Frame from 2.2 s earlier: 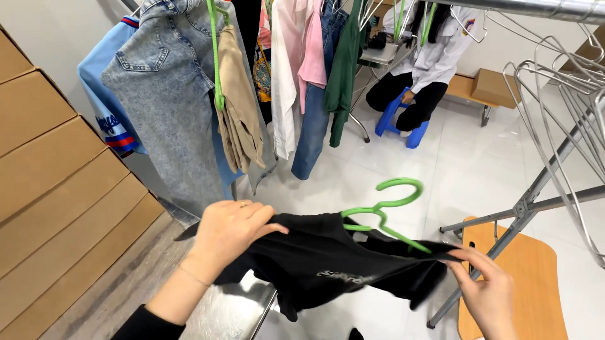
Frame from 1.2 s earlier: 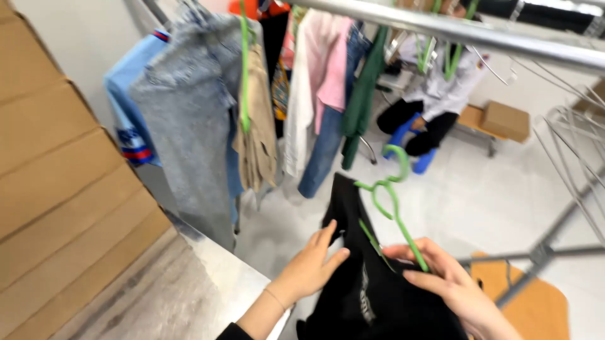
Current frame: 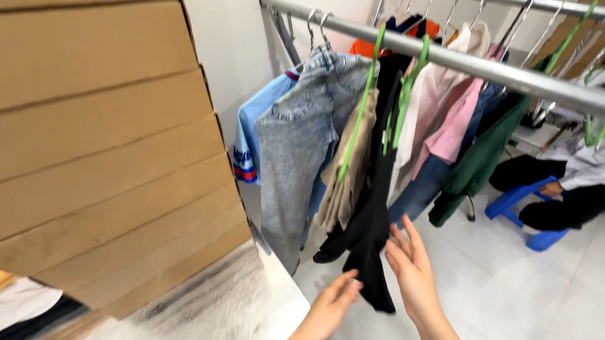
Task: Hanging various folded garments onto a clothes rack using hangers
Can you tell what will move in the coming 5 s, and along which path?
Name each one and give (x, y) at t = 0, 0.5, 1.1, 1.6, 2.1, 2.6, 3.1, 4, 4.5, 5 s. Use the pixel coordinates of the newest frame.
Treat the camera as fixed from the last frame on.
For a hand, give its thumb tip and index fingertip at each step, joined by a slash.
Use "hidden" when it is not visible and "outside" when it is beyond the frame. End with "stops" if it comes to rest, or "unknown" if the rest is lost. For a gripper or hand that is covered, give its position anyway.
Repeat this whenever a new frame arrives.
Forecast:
left hand: (354, 282)/(356, 270) outside outside outside outside outside outside outside outside outside
right hand: (389, 242)/(404, 216) outside outside outside outside (12, 292)/(34, 291) (5, 255)/(44, 246) outside outside outside

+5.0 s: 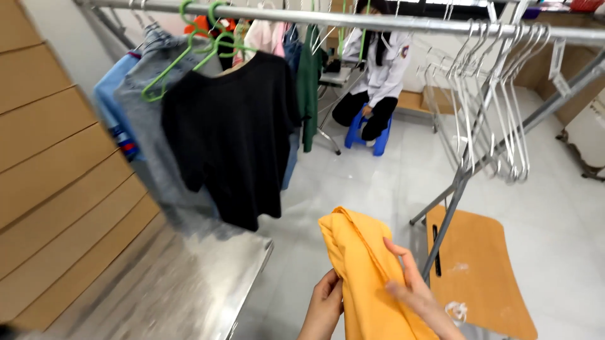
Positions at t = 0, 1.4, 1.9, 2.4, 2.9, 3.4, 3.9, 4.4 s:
yellow collared shirt: (369, 279) (397, 243) (388, 244) (385, 247) (365, 179) (336, 195) (340, 233) (381, 270)
left hand: (348, 275)/(357, 271) (334, 212)/(330, 226) (313, 211)/(322, 211) (411, 250)/(398, 244) (346, 146)/(357, 147) (318, 143)/(335, 143) (361, 218)/(346, 221) (329, 263)/(336, 261)
right hand: (390, 279)/(382, 244) (462, 233)/(448, 221) (454, 223)/(445, 214) (386, 228)/(377, 213) (372, 293)/(373, 295) (345, 281)/(350, 287) (386, 250)/(379, 250) (401, 243)/(400, 247)

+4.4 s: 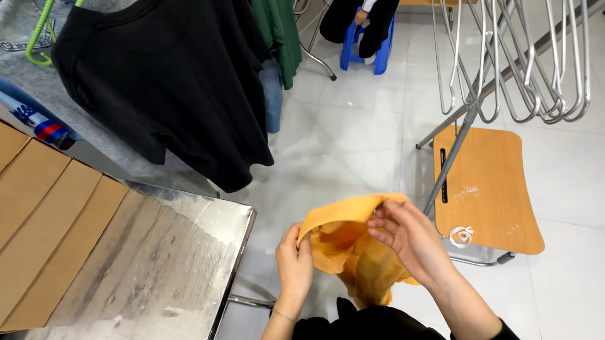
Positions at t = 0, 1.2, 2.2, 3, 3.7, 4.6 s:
yellow collared shirt: (359, 246) (328, 151) (317, 112) (332, 148) (356, 189) (328, 212)
silver wire hanger: hidden outside outside (484, 110) (389, 210) (364, 174)
left hand: (306, 235)/(315, 230) (299, 123)/(302, 115) (299, 72)/(302, 68) (322, 98)/(324, 96) (361, 185)/(361, 175) (291, 166)/(287, 161)
right hand: (387, 205)/(386, 208) (424, 81)/(427, 58) (511, 37)/(515, 36) (517, 200)/(512, 197) (416, 263)/(405, 244) (414, 215)/(407, 215)

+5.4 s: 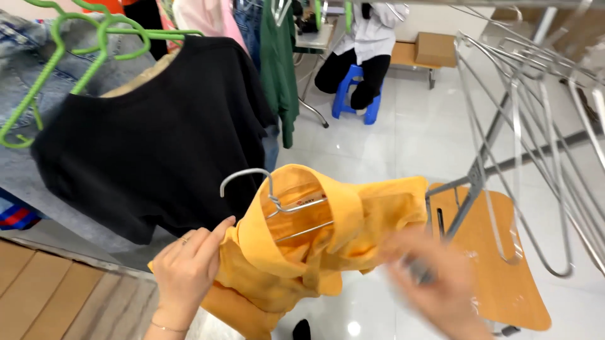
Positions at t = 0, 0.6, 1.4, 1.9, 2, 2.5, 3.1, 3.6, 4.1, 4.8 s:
yellow collared shirt: (302, 246) (329, 216) (252, 139) (228, 134) (215, 131) (214, 172) stops
silver wire hanger: (284, 215) (365, 172) (223, 100) (189, 38) (181, 33) hidden hidden hidden hidden hidden
left hand: (206, 229)/(232, 218) (250, 172)/(232, 158) (239, 198)/(253, 190) (184, 203)/(218, 209) (173, 212)/(203, 204) outside/(129, 320) outside unknown
right hand: (379, 257)/(383, 245) (390, 202)/(382, 201) (189, 169)/(207, 134) (159, 121)/(180, 113) (176, 148)/(190, 132) (315, 213)/(306, 225) (306, 300)/(301, 325) outside outside outside

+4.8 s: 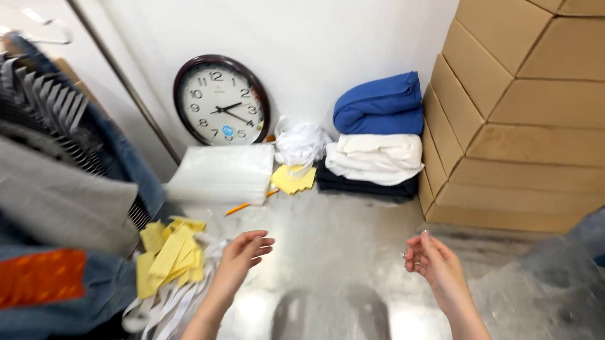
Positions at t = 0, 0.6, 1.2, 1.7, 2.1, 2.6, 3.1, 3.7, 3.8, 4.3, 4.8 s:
blue sweatshirt with orange and white trim: (380, 106) (380, 106) (391, 102) (393, 191) outside outside outside outside outside outside outside
left hand: (259, 239)/(268, 236) (348, 137)/(329, 133) (356, 109)/(349, 85) (362, 176)/(388, 143) (347, 331)/(381, 326) outside outside outside outside outside outside
right hand: (425, 234)/(409, 248) (410, 209)/(402, 217) (422, 213)/(413, 219) (465, 232)/(458, 228) outside/(409, 312) outside outside unknown

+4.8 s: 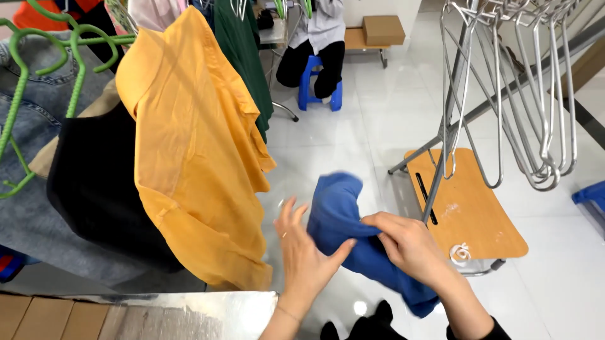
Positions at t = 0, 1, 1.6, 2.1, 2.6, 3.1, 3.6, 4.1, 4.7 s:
blue sweatshirt with orange and white trim: (359, 236) (413, 250) (374, 238) (367, 245) (319, 234) (326, 214) (322, 241) (353, 280) (354, 237)
left hand: (350, 240)/(309, 210) (323, 233)/(339, 214) (317, 197)/(338, 178) (352, 292)/(324, 249) (332, 187)/(338, 196) (287, 145)/(293, 142) (335, 193)/(330, 176) (352, 246)/(344, 240) (367, 190)/(355, 202)
right hand: (382, 233)/(366, 224) (459, 233)/(436, 225) (490, 216)/(467, 202) (403, 209)/(397, 198) (413, 250)/(405, 232) (335, 267)/(335, 247) (362, 222)/(352, 226) (358, 222)/(347, 227) (346, 258)/(379, 218)

